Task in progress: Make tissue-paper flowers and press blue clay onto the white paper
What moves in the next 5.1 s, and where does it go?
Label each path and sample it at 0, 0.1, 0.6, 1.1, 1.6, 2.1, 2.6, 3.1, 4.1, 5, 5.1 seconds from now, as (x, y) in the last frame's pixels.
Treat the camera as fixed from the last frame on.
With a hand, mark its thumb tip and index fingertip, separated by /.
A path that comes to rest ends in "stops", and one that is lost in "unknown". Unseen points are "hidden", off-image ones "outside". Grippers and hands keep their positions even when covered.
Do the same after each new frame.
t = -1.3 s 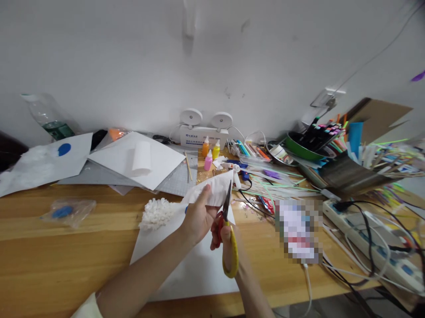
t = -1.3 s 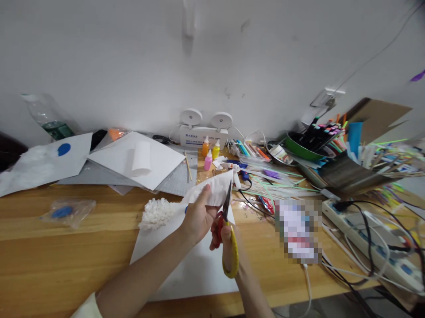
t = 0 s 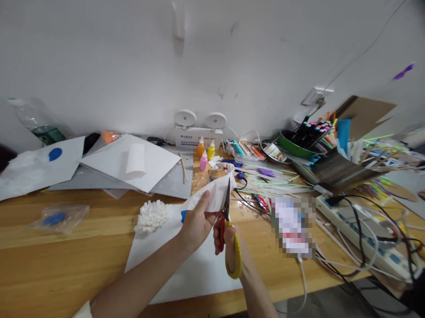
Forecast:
red and yellow scissors: (227, 224) (227, 225) (229, 226) (230, 226) (232, 230) (232, 231) (231, 233) (237, 234) (231, 237) (226, 237) (226, 238)
white tissue sheet: (211, 194) (212, 194) (210, 194) (211, 199) (213, 203) (213, 207) (212, 210) (201, 206) (201, 207) (198, 213) (199, 215)
right hand: (228, 229)/(215, 237) (227, 229)/(216, 237) (222, 225)/(220, 242) (236, 231)/(217, 242) (233, 231)/(220, 246) (230, 233)/(222, 248) (232, 238)/(218, 250) (243, 238)/(224, 255) (242, 245)/(223, 258) (227, 245)/(213, 248) unknown

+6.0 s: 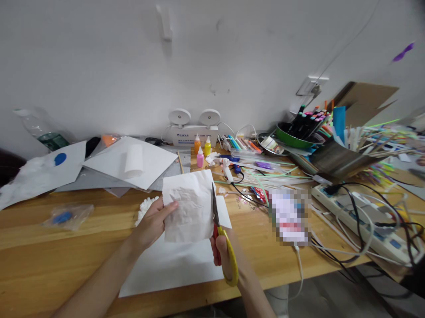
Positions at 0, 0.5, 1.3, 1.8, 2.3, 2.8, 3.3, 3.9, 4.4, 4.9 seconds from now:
white tissue sheet: (189, 206) (186, 205) (184, 215) (186, 221) (185, 221) (186, 219) (185, 221) (186, 226) (184, 229) (183, 226)
left hand: (179, 202)/(184, 193) (176, 199)/(181, 189) (178, 199)/(185, 196) (180, 209)/(187, 201) (177, 205)/(185, 197) (178, 204)/(185, 198) (178, 203)/(185, 197) (179, 208)/(185, 202) (178, 209)/(186, 203) (178, 205)/(185, 200)
right hand: (218, 236)/(213, 247) (211, 236)/(212, 248) (220, 244)/(202, 247) (223, 244)/(208, 250) (216, 241)/(211, 249) (213, 241)/(213, 250) (225, 246)/(209, 250) (222, 248)/(207, 249) (219, 246)/(212, 246) unknown

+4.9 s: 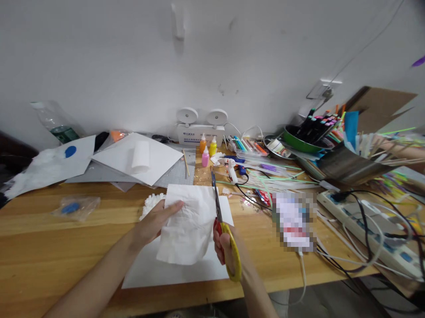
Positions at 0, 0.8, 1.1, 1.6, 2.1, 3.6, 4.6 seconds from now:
red and yellow scissors: (227, 224) (234, 214) (243, 208) (242, 200) (238, 197) (211, 235) (213, 235)
white tissue sheet: (188, 223) (184, 220) (180, 223) (199, 226) (189, 218) (186, 194) (187, 194)
left hand: (184, 202)/(190, 197) (181, 201)/(186, 198) (176, 205)/(181, 203) (186, 225)/(196, 222) (181, 218)/(191, 210) (182, 192)/(191, 187) (185, 191)/(197, 188)

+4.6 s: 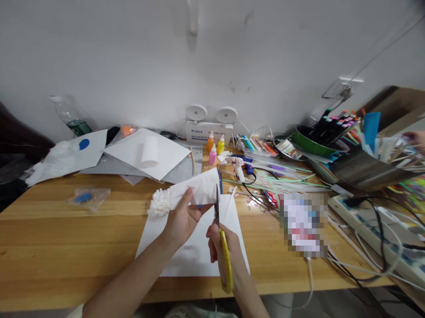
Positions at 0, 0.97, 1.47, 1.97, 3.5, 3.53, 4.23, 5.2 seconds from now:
white tissue sheet: (197, 189) (194, 189) (199, 193) (200, 196) (202, 204) (202, 204) (202, 204) (192, 196)
left hand: (194, 186)/(206, 184) (192, 186)/(201, 180) (194, 190)/(204, 186) (197, 193)/(209, 191) (199, 203)/(205, 200) (199, 203)/(206, 200) (198, 202)/(205, 201) (185, 189)/(191, 182)
right hand: (212, 224)/(207, 239) (210, 226)/(209, 243) (221, 234)/(204, 236) (217, 232)/(210, 240) (217, 238)/(209, 238) (217, 238)/(210, 239) (218, 237)/(214, 247) (222, 253)/(210, 249)

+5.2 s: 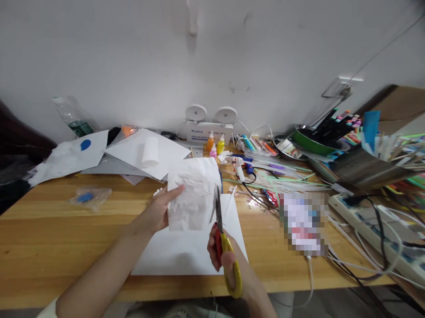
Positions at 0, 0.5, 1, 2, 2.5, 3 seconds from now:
white tissue sheet: (193, 194) (196, 205) (196, 205) stops
left hand: (185, 188)/(191, 180) (192, 196)/(197, 190) (192, 197)/(198, 192) (188, 188)/(194, 182) (188, 189)/(194, 185) (188, 191)/(194, 187)

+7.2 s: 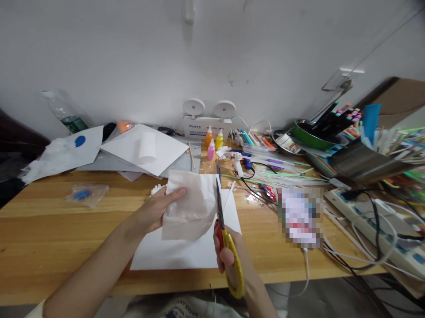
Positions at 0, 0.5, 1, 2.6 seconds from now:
red and yellow scissors: (224, 232) (224, 233) (223, 233) (226, 219)
white tissue sheet: (190, 205) (189, 211) (188, 214) (195, 213)
left hand: (188, 191)/(190, 188) (189, 191)/(191, 189) (191, 194)/(193, 194) (194, 192)/(200, 192)

